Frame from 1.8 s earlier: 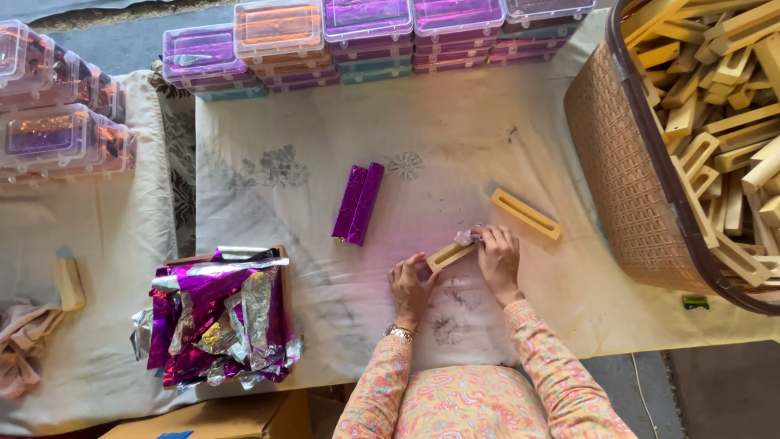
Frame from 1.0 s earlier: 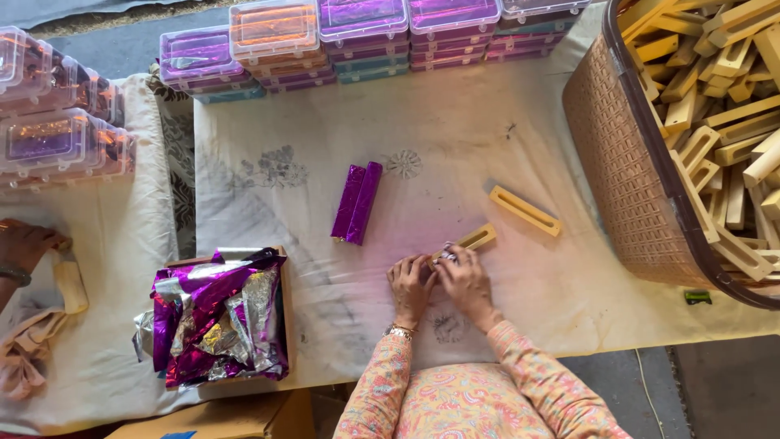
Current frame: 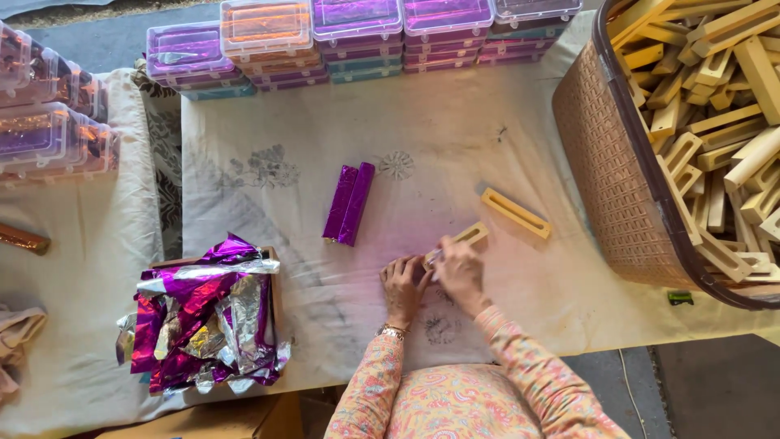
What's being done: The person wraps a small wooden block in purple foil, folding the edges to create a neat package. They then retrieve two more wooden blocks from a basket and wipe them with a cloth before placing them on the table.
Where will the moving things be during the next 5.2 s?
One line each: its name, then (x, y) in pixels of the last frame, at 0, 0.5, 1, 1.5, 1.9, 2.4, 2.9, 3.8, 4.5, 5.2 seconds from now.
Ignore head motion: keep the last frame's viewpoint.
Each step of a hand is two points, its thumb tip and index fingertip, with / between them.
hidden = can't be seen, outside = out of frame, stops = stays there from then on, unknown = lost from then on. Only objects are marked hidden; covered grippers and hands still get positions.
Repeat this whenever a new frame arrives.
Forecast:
slotted wooden block: (459, 240) (449, 251) (451, 251) (449, 253) (462, 244) (456, 250) (453, 244) (446, 248) (453, 241) (453, 243)
pale pink cloth: (434, 260) (465, 237) (471, 238) (464, 253) (429, 266) (510, 256) (429, 262) (473, 225) (435, 255) (433, 260)
left hand: (432, 270)/(420, 256) (434, 271)/(421, 256) (434, 273)/(421, 257) (433, 274)/(421, 258) (431, 276)/(421, 258) (427, 268)/(421, 261) (418, 259)/(424, 268) stops
right hand: (443, 255)/(445, 246) (460, 242)/(463, 231) (467, 236)/(474, 229) (459, 245)/(466, 238) (431, 265)/(435, 254) (504, 274)/(507, 254) (453, 276)/(440, 255) (480, 237)/(466, 222) (438, 271)/(432, 254) (437, 278)/(425, 260)

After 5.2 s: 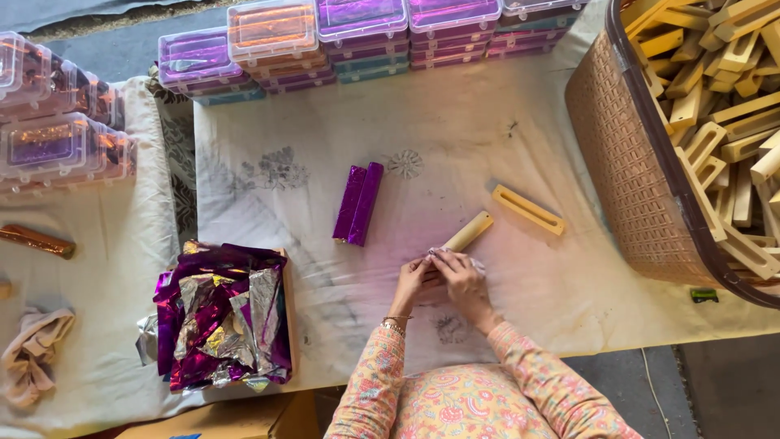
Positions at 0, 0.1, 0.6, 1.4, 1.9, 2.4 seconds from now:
pale pink cloth: (444, 254) (451, 245) (440, 254) (481, 227) (464, 240) (509, 244)
right hand: (448, 272)/(435, 254) (467, 261)/(447, 243) (452, 273)/(436, 254) (483, 236)/(471, 221) (472, 253)/(456, 238) (516, 245)/(511, 229)

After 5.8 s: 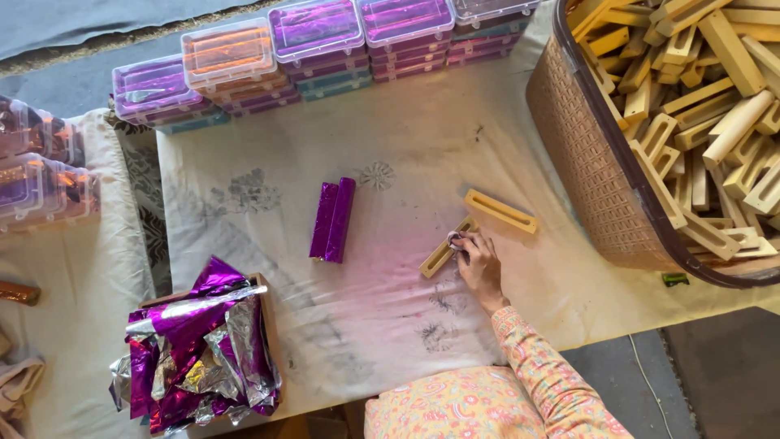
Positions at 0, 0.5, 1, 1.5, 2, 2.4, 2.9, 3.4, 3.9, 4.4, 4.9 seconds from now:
slotted wooden block: (501, 211) (501, 211) (501, 211) (501, 211) (501, 211) (501, 211) (501, 211) (501, 211) (501, 211) (501, 211) (478, 214)
pale pink cloth: (458, 240) (460, 248) (443, 258) (462, 243) (465, 240) (457, 245) (444, 238) (438, 243) (430, 247) (535, 188) (551, 203)
left hand: outside/(352, 428) (428, 283)/(419, 265) (428, 283)/(417, 263) (426, 280)/(416, 263) (425, 278)/(415, 262) (425, 278)/(413, 260) (423, 283)/(413, 263) (423, 282)/(412, 264) (420, 281)/(410, 263) (419, 276)/(404, 255) (414, 273)/(399, 254)
right hand: (458, 251)/(457, 241) (460, 254)/(459, 242) (445, 266)/(443, 255) (463, 254)/(455, 243) (465, 253)/(462, 239) (465, 264)/(455, 251) (461, 251)/(448, 240) (452, 258)/(439, 244) (449, 263)/(434, 249) (529, 209)/(527, 189) (481, 225)/(482, 205)

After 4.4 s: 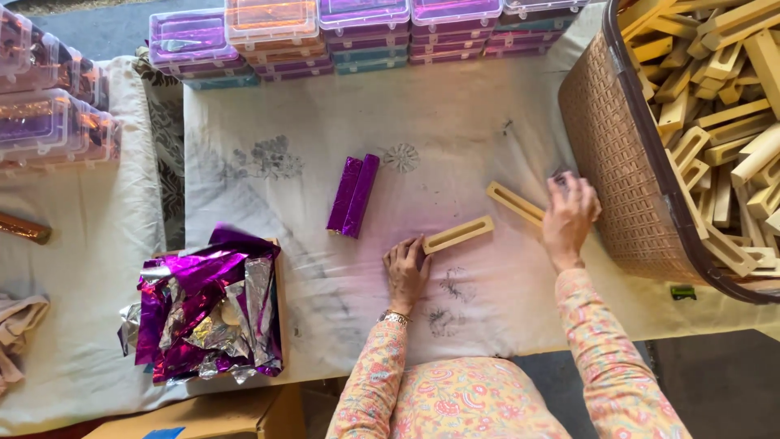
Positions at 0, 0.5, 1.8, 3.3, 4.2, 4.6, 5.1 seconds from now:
slotted wooden block: (520, 206) (501, 201) (453, 236) (451, 228) stops
pale pink cloth: (562, 180) (576, 198) stops
left hand: (432, 256)/(420, 234) (427, 253)/(415, 232) (424, 256)/(418, 235) (426, 236)/(425, 220) (423, 238)/(423, 210) stops
right hand: (552, 202)/(553, 181) (502, 212)/(507, 191) (477, 244)/(469, 223) (471, 238)/(470, 212) stops

